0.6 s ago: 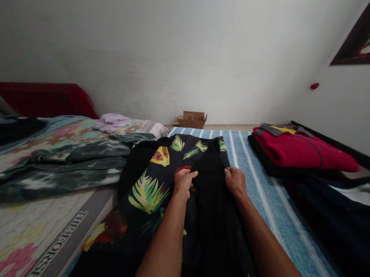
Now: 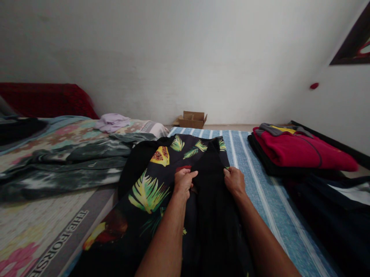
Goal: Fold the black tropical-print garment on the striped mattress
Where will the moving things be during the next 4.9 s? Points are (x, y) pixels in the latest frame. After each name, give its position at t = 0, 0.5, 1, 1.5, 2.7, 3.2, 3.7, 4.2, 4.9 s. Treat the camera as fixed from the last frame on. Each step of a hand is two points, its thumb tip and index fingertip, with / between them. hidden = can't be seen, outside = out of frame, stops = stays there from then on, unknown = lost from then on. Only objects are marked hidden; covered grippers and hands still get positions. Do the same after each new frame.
left hand: (198, 171)/(192, 173) (199, 171)/(193, 173) (198, 172)/(193, 172) (198, 172)/(193, 172) (198, 174)/(196, 173) (199, 175)/(196, 173) (195, 178)/(191, 173) (189, 179)/(187, 173) (190, 179)/(187, 174)

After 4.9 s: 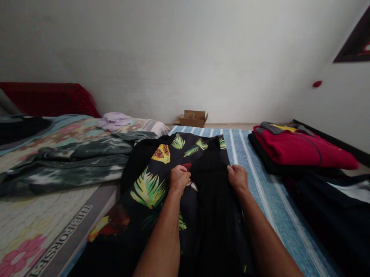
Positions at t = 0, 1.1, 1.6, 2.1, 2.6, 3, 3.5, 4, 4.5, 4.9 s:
left hand: (190, 176)/(188, 171) (190, 176)/(190, 174) (192, 176)/(192, 175) (192, 176)/(193, 174) (192, 174)/(193, 173) (202, 171)/(203, 167) (206, 179)/(206, 172) (208, 180)/(207, 170) (209, 181)/(207, 170) (210, 170)/(211, 164)
right hand: (229, 167)/(227, 173) (227, 167)/(226, 174) (225, 168)/(224, 174) (224, 169)/(224, 175) (223, 168)/(223, 172) (219, 167)/(219, 169) (216, 168)/(215, 167) (220, 169)/(219, 168) (222, 172)/(223, 171) (223, 173)/(223, 173)

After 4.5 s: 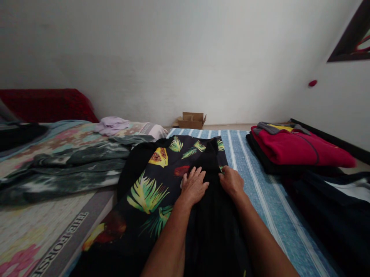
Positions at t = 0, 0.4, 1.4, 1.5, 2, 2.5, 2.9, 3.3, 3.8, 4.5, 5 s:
black tropical-print garment: (176, 195) (177, 194) (179, 200) (179, 200) (179, 199) (179, 199) (178, 205) (177, 205) (178, 205) (178, 207) (177, 208)
left hand: (207, 183)/(206, 173) (208, 172)/(210, 166) (216, 181)/(212, 170) (217, 184)/(212, 172) (219, 204)/(215, 189) (215, 211)/(211, 195) (219, 239)/(220, 220) (225, 272)/(221, 241) outside/(217, 247) outside/(209, 247) outside/(215, 270)
right hand: (221, 174)/(222, 173) (222, 175)/(222, 175) (222, 176)/(221, 175) (222, 176)/(222, 176) (214, 184)/(212, 182) (221, 198)/(217, 188) (219, 216)/(215, 205) (224, 219)/(222, 207) (226, 219)/(223, 208) (224, 232)/(220, 225) (233, 226)/(220, 220)

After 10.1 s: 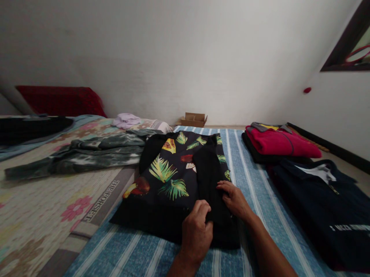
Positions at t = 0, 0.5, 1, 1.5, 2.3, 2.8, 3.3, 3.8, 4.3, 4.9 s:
left hand: (203, 225)/(213, 213) (203, 224)/(213, 214) (203, 225)/(213, 213) (203, 224)/(213, 214) (203, 224)/(212, 213) (202, 227)/(212, 215) (208, 225)/(208, 211) (202, 192)/(194, 180) (198, 180)/(190, 171) (195, 182)/(188, 173)

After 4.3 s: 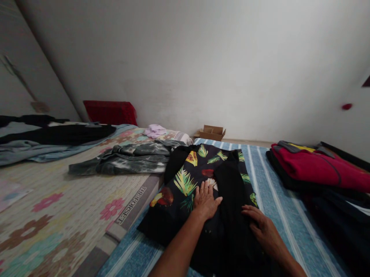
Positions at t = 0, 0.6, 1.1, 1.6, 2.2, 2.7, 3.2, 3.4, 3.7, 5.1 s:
black tropical-print garment: (205, 193) (204, 194) (205, 192) (203, 193) (203, 189) (203, 187) (199, 184) (201, 183) (204, 181) (217, 184)
left hand: (221, 196)/(212, 184) (218, 197)/(209, 186) (179, 175)/(178, 170) (169, 171)/(170, 171) (157, 137)/(158, 135) (174, 176)/(172, 182) (172, 192)/(173, 193) (171, 192)/(173, 193) (174, 191)/(180, 188) unknown
right hand: (253, 224)/(240, 214) (251, 225)/(241, 216) (250, 216)/(243, 209) (220, 197)/(218, 200) (205, 169)/(203, 171) (198, 158)/(197, 158) (160, 152)/(161, 142) (160, 148)/(161, 147) (186, 131)/(184, 131) (235, 163)/(236, 159)

